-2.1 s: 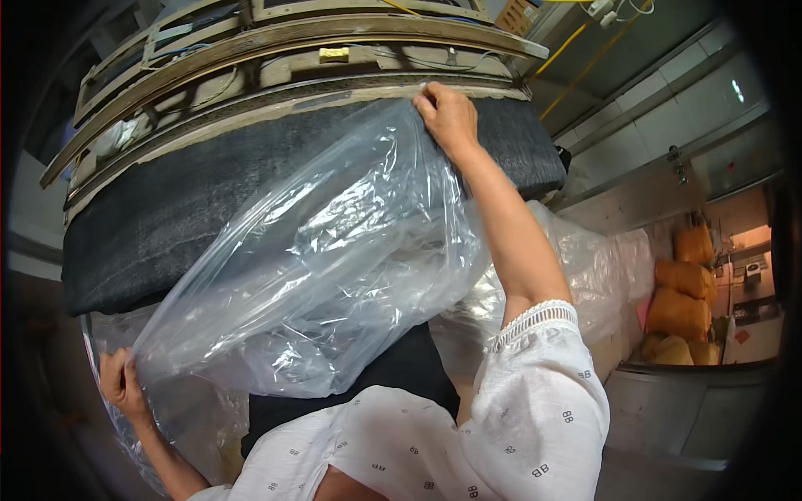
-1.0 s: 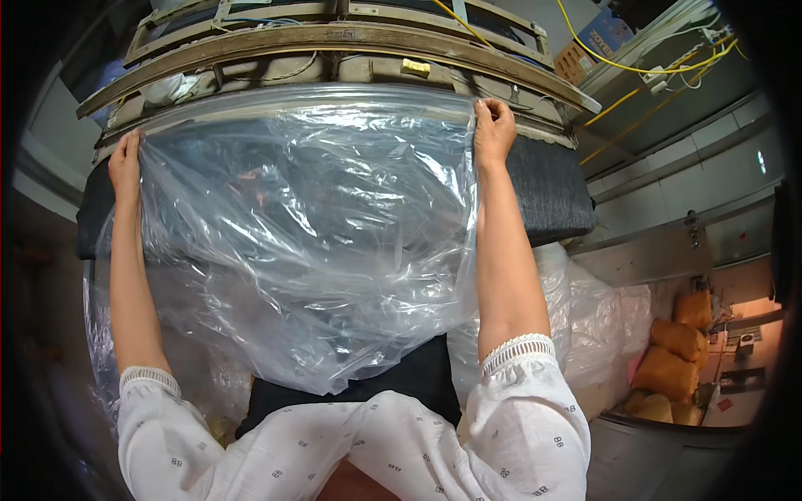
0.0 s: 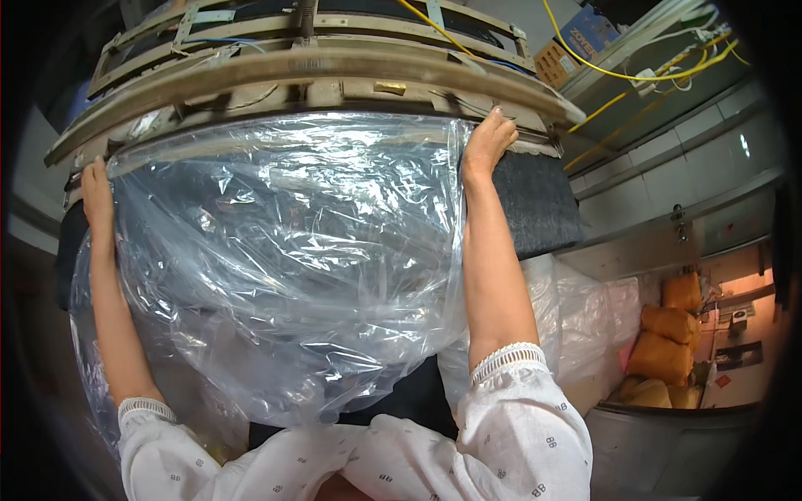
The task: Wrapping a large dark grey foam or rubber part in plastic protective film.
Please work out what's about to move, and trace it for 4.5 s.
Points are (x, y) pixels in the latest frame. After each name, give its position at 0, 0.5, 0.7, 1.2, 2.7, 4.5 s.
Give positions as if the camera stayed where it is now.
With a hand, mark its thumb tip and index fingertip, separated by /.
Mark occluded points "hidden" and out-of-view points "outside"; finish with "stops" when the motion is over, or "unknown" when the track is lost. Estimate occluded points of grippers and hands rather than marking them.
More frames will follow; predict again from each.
clear plastic film cover: (291, 257) (299, 301) (331, 352) (400, 407) (361, 273) (367, 310)
left hand: (99, 160)/(100, 165) (56, 267)/(60, 267) (141, 264)/(134, 233) (431, 363)/(456, 358) (32, 251)/(31, 251) (99, 174)/(98, 172)
right hand: (497, 110)/(492, 122) (463, 188)/(457, 183) (460, 272)/(439, 266) (452, 356)/(427, 329) (541, 176)/(545, 163) (579, 320)/(574, 312)

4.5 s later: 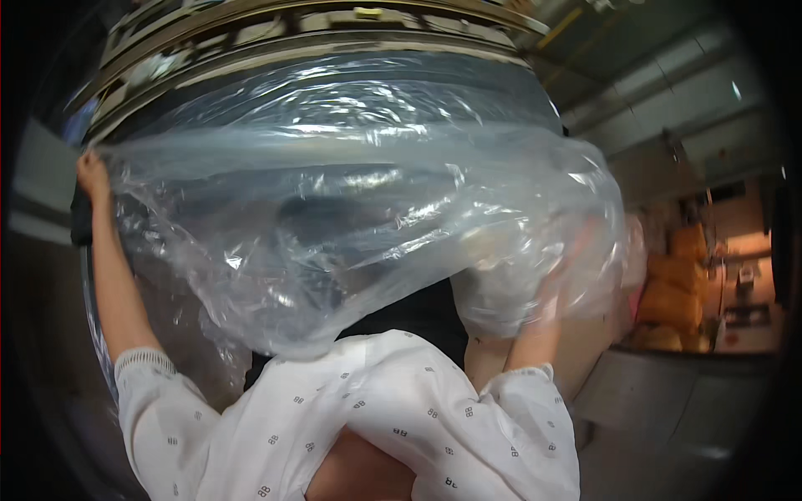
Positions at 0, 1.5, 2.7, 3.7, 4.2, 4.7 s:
clear plastic film cover: (351, 207) (335, 211) (276, 178) (257, 183) (287, 150) (363, 172)
left hand: (91, 151)/(89, 152) (43, 226)/(40, 227) (48, 209)/(47, 215) (71, 154)/(69, 161) (53, 176)/(55, 172) (100, 159)/(98, 148)
right hand: (564, 221)/(558, 215) (506, 161)/(502, 167) (518, 31)/(516, 29) (512, 50)/(518, 56) (538, 53)/(528, 56) (533, 183)/(537, 177)

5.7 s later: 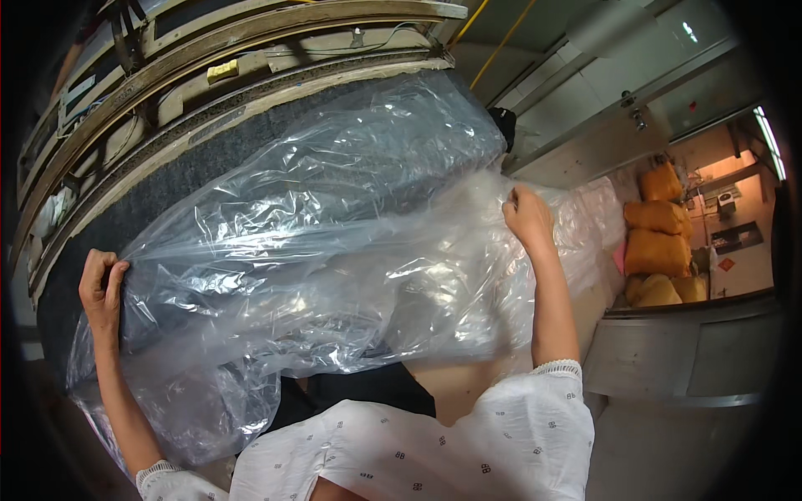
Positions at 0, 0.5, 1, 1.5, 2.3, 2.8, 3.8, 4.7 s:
clear plastic film cover: (320, 250) (253, 279) (267, 308) (225, 282) (225, 262) (230, 271) (204, 389) (223, 367)
left hand: (117, 262)/(110, 269) (60, 349)/(61, 351) (126, 442)/(121, 438) (50, 295)/(53, 290) (49, 244)/(51, 257) (41, 281)/(42, 275) (187, 463)/(182, 455) (200, 361)/(181, 355)
right hand: (509, 193)/(515, 196) (354, 183)/(359, 135) (340, 112)/(342, 103) (362, 65)/(365, 63) (376, 49)/(390, 54) (405, 58)/(397, 65) (453, 77)/(453, 81) (450, 109)/(462, 98)

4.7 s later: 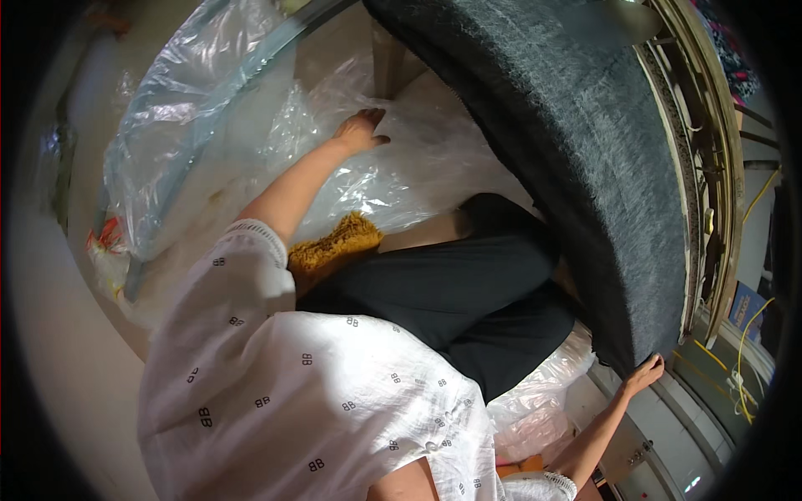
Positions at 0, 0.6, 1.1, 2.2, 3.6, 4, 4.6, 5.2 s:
clear plastic film cover: (376, 163) (360, 163) (315, 170) stops
clear plastic film sheet: hidden hidden hidden (515, 354) (618, 364) (556, 281) (544, 220) (532, 181)
left hand: (387, 140)/(382, 111) (392, 215)/(383, 191) (249, 218)/(249, 208) (632, 312)/(640, 319) (657, 307)/(649, 272) unknown
right hand: (657, 354)/(660, 355) (661, 351)/(661, 350) (645, 368)/(651, 367) (537, 377)/(534, 377) (694, 406)/(695, 415) (651, 350)/(661, 349) (659, 344)/(668, 342) (657, 359)/(667, 349)

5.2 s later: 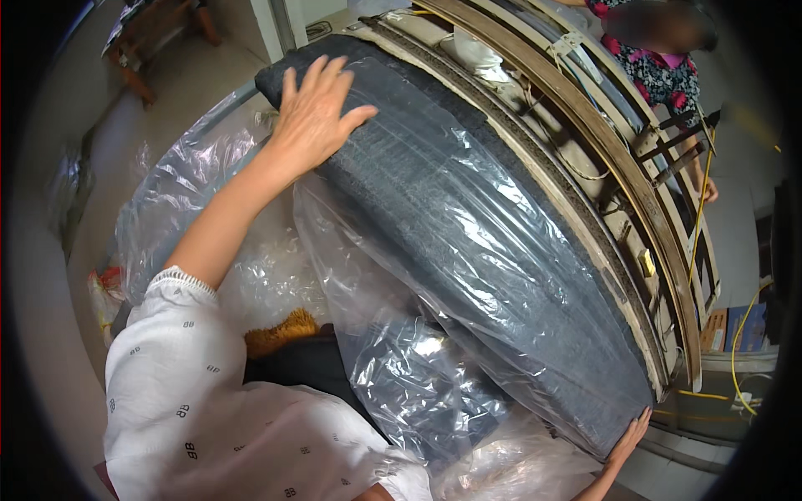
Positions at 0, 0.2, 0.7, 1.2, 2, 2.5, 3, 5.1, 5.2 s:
clear plastic film sheet: (445, 276) (452, 284) (452, 264) (471, 276) (432, 270) stops
clear plastic film sheet: (182, 182) (182, 182) (182, 182) (162, 214) (126, 254) (153, 272) (518, 455) (409, 324) (408, 329)
left hand: (365, 117)/(355, 79) (388, 115)/(380, 80) (273, 136)/(268, 136) (207, 189)/(208, 188) (275, 451)/(285, 441) (282, 362)/(289, 352) outside/(459, 494) (354, 98)/(340, 88) (369, 101)/(351, 89)
right hand: (636, 422)/(648, 409) (642, 422)/(651, 413) (597, 344)/(612, 316) (611, 336)/(624, 311) (253, 256)/(264, 232) (267, 269)/(300, 219) outside (617, 455)/(617, 458) (616, 454)/(617, 457)

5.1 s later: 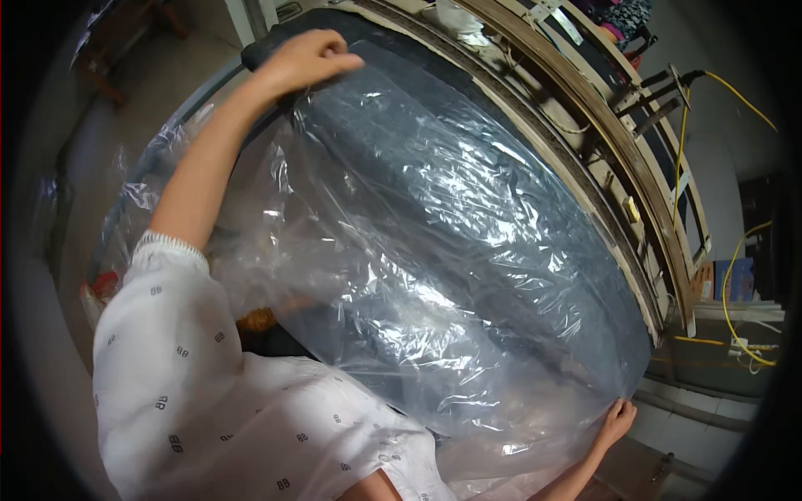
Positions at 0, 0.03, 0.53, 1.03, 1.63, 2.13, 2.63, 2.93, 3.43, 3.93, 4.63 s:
clear plastic film sheet: (420, 269) (418, 275) (430, 271) (421, 259) (515, 336) (493, 320) (482, 325) (516, 282) (483, 266) (490, 263) (500, 265)
left hand: (346, 63)/(330, 56) (360, 66)/(340, 57) (358, 62)/(351, 59) (362, 39)/(353, 33) (335, 27)/(332, 23) outside (189, 30)/(193, 29) (213, 3)/(221, 4) outside outside outside
right hand: (622, 401)/(622, 404) (621, 400)/(622, 403) (624, 413)/(626, 412) (600, 432)/(607, 427) (645, 405)/(644, 398) (628, 349)/(629, 351) (627, 340)/(627, 342) (685, 348)/(683, 344) (659, 318)/(656, 319) (662, 318)/(662, 330) (653, 330)/(653, 335)

